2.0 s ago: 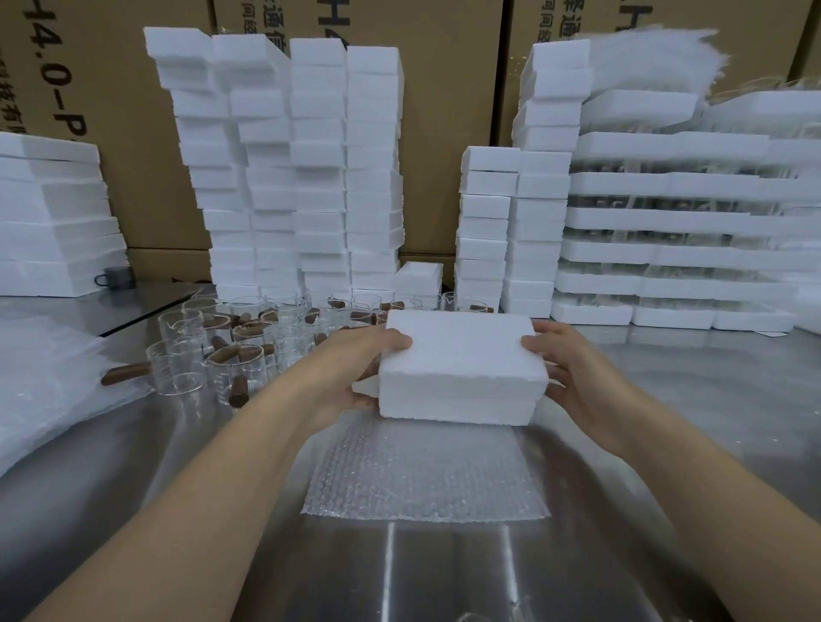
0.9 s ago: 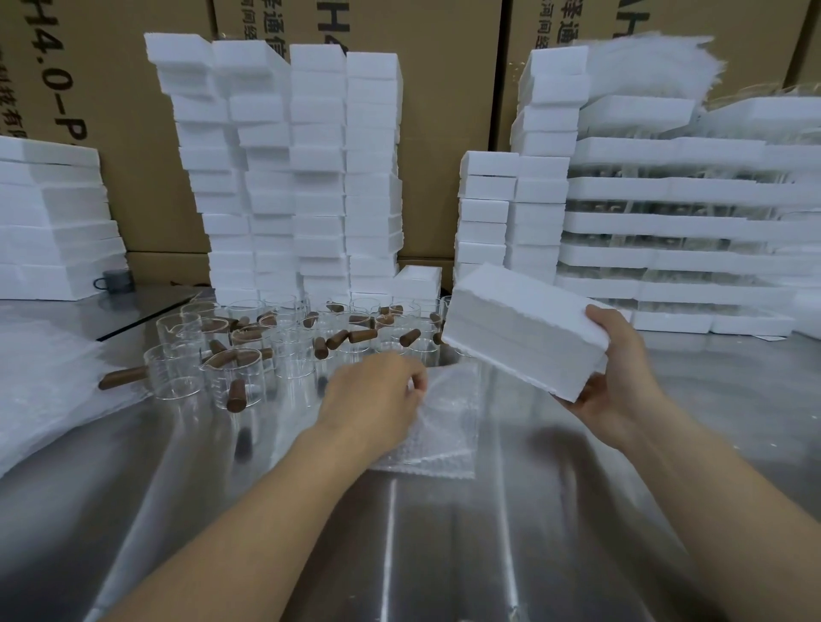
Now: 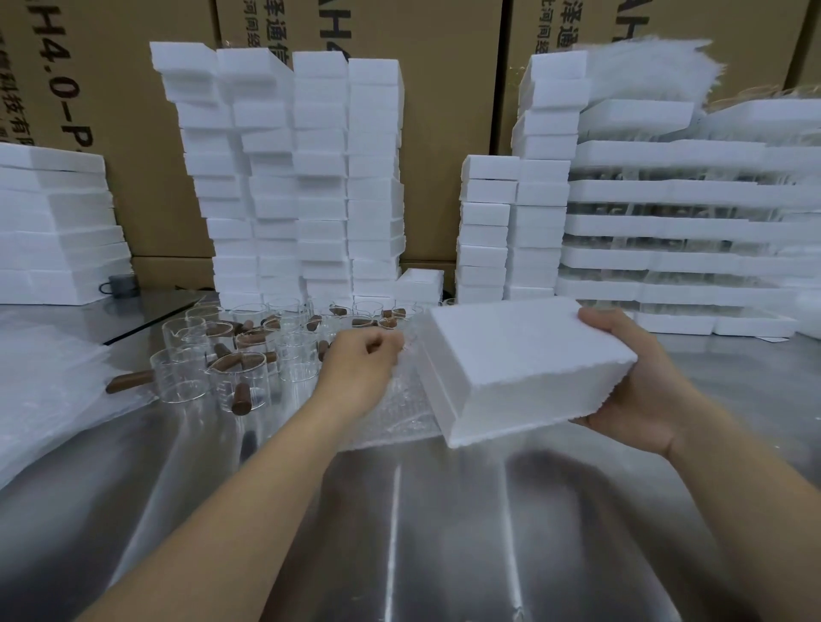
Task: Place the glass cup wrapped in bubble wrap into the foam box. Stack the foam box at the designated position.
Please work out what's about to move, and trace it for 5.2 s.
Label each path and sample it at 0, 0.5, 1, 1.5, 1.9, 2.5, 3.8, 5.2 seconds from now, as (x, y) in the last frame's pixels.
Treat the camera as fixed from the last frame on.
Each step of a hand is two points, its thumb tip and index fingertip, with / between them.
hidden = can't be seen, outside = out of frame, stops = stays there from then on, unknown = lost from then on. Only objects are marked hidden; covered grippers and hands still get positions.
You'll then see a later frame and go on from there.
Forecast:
closed white foam box: (520, 368) (527, 352) (521, 348) (527, 342) (517, 349) (492, 352) (461, 349) hidden
bubble wrap pouch: (395, 398) (396, 394) (398, 420) (415, 439) (396, 438) stops
left hand: (394, 333)/(407, 355) (385, 320)/(376, 358) (421, 352)/(421, 362) (435, 380)/(440, 388) (461, 396)/(436, 307) (452, 378)/(429, 329) (396, 311)/(399, 327) unknown
right hand: (580, 317)/(547, 325) (581, 314)/(558, 323) (581, 311)/(557, 321) (589, 311)/(564, 318) (576, 310)/(545, 326) (554, 308)/(522, 309) (530, 321)/(508, 330) unknown

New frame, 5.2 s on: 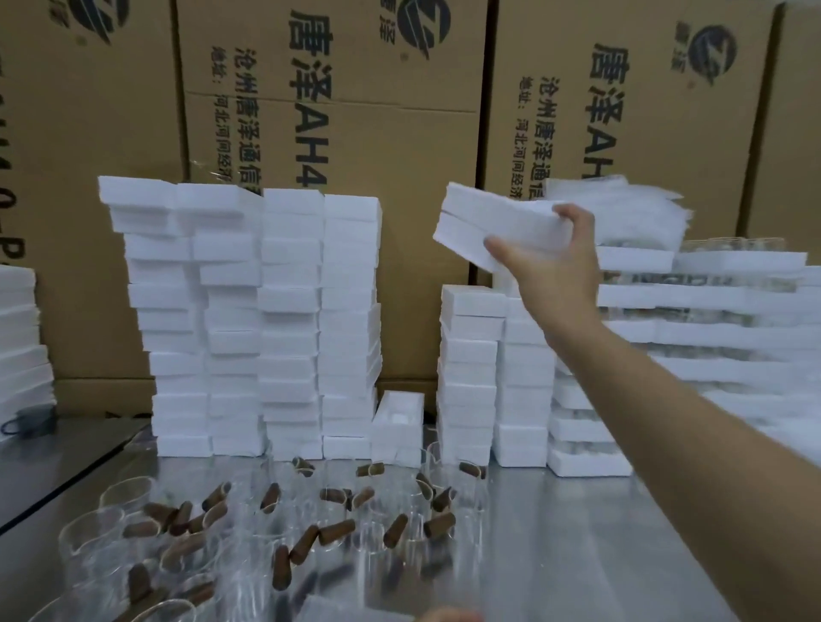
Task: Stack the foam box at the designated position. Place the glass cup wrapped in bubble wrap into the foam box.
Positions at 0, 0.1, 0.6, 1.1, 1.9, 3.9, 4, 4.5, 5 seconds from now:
white foam box base: (398, 418) (398, 418) (398, 418) (398, 418) hidden hidden hidden (661, 560) (673, 573)
white foam box lid: (396, 449) (396, 449) (396, 449) (396, 449) hidden hidden hidden (644, 608) outside

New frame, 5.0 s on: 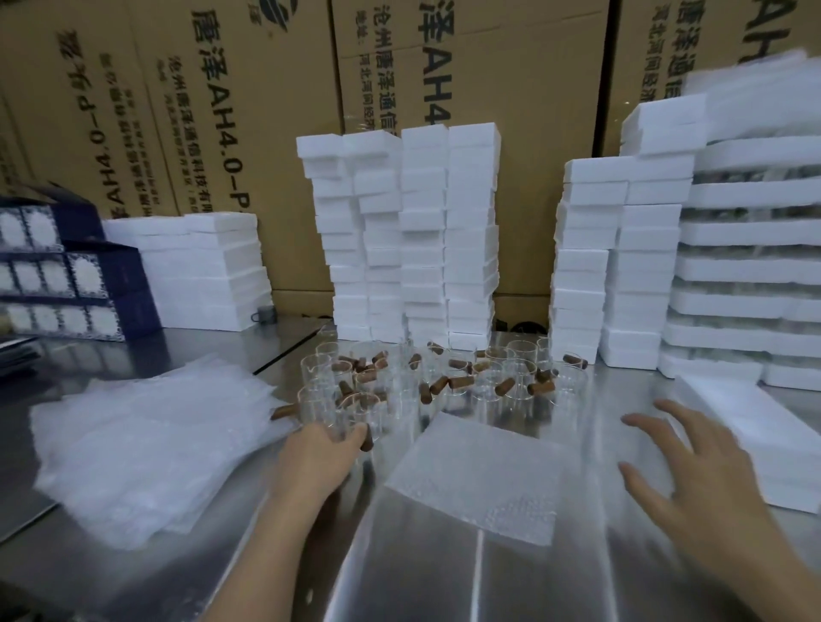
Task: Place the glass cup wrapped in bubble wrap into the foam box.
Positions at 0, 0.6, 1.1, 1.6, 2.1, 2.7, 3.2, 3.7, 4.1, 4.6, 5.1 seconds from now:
glass cup with wooden handle: (362, 417) (371, 402) (516, 402) (543, 349) (591, 300) (548, 329) (530, 368) (547, 375) (555, 379) (555, 385) (539, 384)
left hand: (362, 424)/(334, 468) (392, 414)/(387, 433) (547, 433)/(549, 444) (527, 372)/(534, 371) (560, 395)/(552, 380) (545, 388)/(565, 396) (555, 416)/(524, 332) (565, 419)/(533, 351) (556, 415)/(541, 351) (552, 425)/(539, 343) (560, 430)/(540, 352)
right hand: (626, 467)/(627, 427) (629, 492)/(626, 461) (533, 445)/(541, 443) (569, 384)/(571, 365) (605, 374)/(569, 378) (562, 385)/(534, 396) (599, 388)/(587, 410) (553, 416)/(562, 363) (566, 419)/(583, 348) (567, 418)/(575, 354) (555, 423)/(567, 367)

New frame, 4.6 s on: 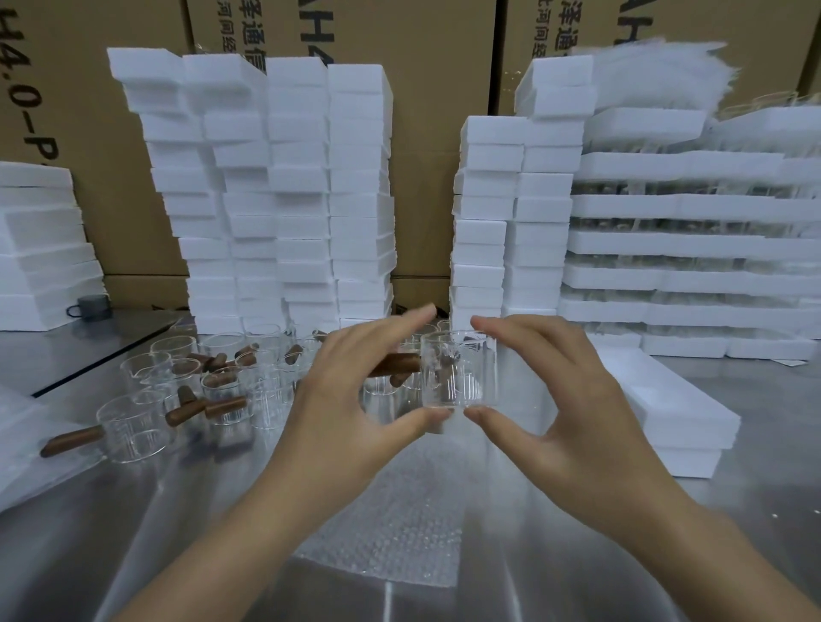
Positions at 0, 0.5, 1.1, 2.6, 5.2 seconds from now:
bubble wrap pouch: (387, 509) (387, 509) (387, 509) (396, 400) (490, 405)
glass cup with wooden handle: (458, 369) (443, 372) (436, 356) (444, 439) (444, 390)
left hand: (454, 419)/(434, 307) (465, 424)/(436, 320) (440, 404)/(430, 322) (467, 419)/(480, 401) (441, 370)/(425, 367)
right hand: (472, 407)/(480, 320) (458, 415)/(470, 337) (472, 402)/(453, 415) (472, 438)/(483, 475) unknown

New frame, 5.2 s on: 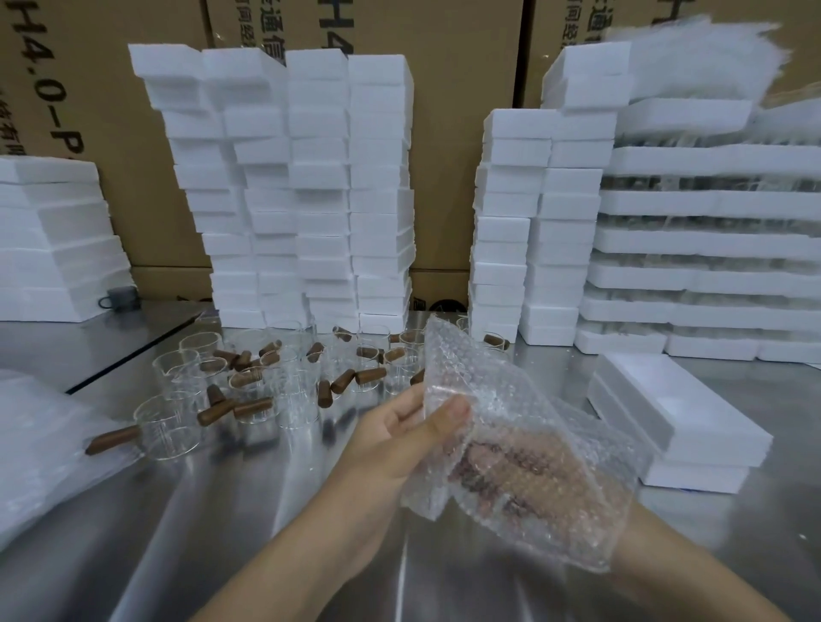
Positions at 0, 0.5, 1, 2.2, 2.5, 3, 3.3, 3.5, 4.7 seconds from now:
bubble wrap pouch: (520, 442) (517, 445) (483, 419) (468, 443) (463, 448) (452, 451) (458, 444) (463, 451) (444, 450)
glass cup with wooden handle: (468, 410) (472, 411) (446, 410) (455, 438) (458, 445) (447, 449) (449, 443) (453, 450) (441, 450)
left hand: (468, 400)/(448, 379) (437, 375)/(448, 368) (412, 355)/(422, 346) (451, 409)/(457, 405) (453, 412)/(462, 415) (435, 398)/(460, 401) (437, 397)/(446, 391) (443, 397)/(452, 397) (427, 393)/(467, 411)

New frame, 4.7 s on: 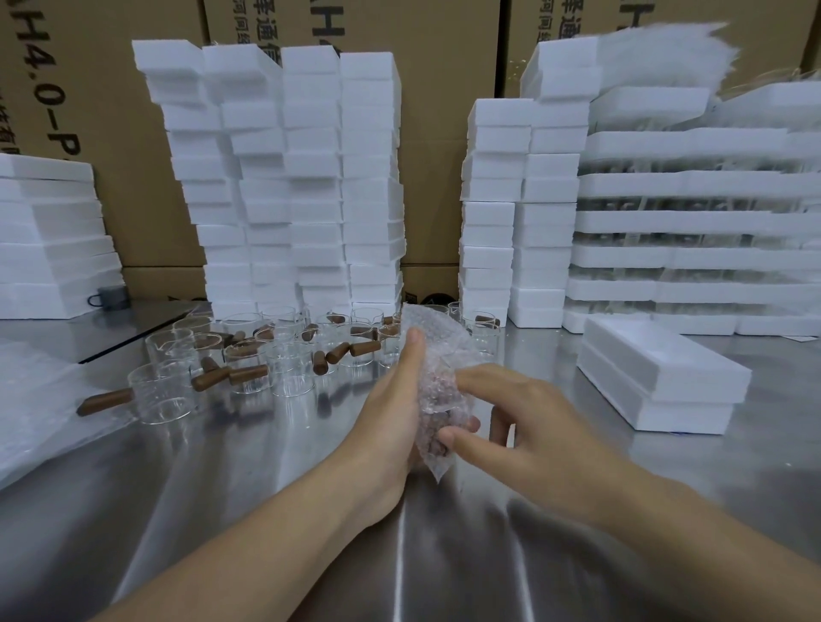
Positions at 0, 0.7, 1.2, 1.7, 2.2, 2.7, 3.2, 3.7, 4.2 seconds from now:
bubble wrap pouch: (440, 385) (443, 361) (440, 350) (453, 376) (410, 370) (383, 338) (429, 389) (432, 400) (449, 411)
glass cup with wooden handle: (437, 385) (440, 364) (434, 354) (445, 378) (400, 373) (371, 342) (423, 394) (426, 404) (438, 415)
white foam box base: (667, 358) (667, 358) (667, 358) (667, 358) (661, 352) (477, 412) (455, 451) (463, 449) (463, 449)
left hand: (422, 328)/(461, 357) (438, 334)/(471, 363) (459, 346)/(463, 349) (488, 403)/(455, 349) (439, 365)/(416, 352) (401, 326)/(367, 316) (469, 397)/(437, 371) (459, 395)/(450, 373) (439, 371)/(444, 364)
right hand: (442, 430)/(446, 409) (481, 365)/(483, 372) (496, 360)/(488, 353) (485, 386)/(475, 375) (593, 369)/(621, 328) (519, 447)/(497, 416) (485, 458)/(477, 444) (476, 418)/(481, 425) (484, 397)/(487, 396)

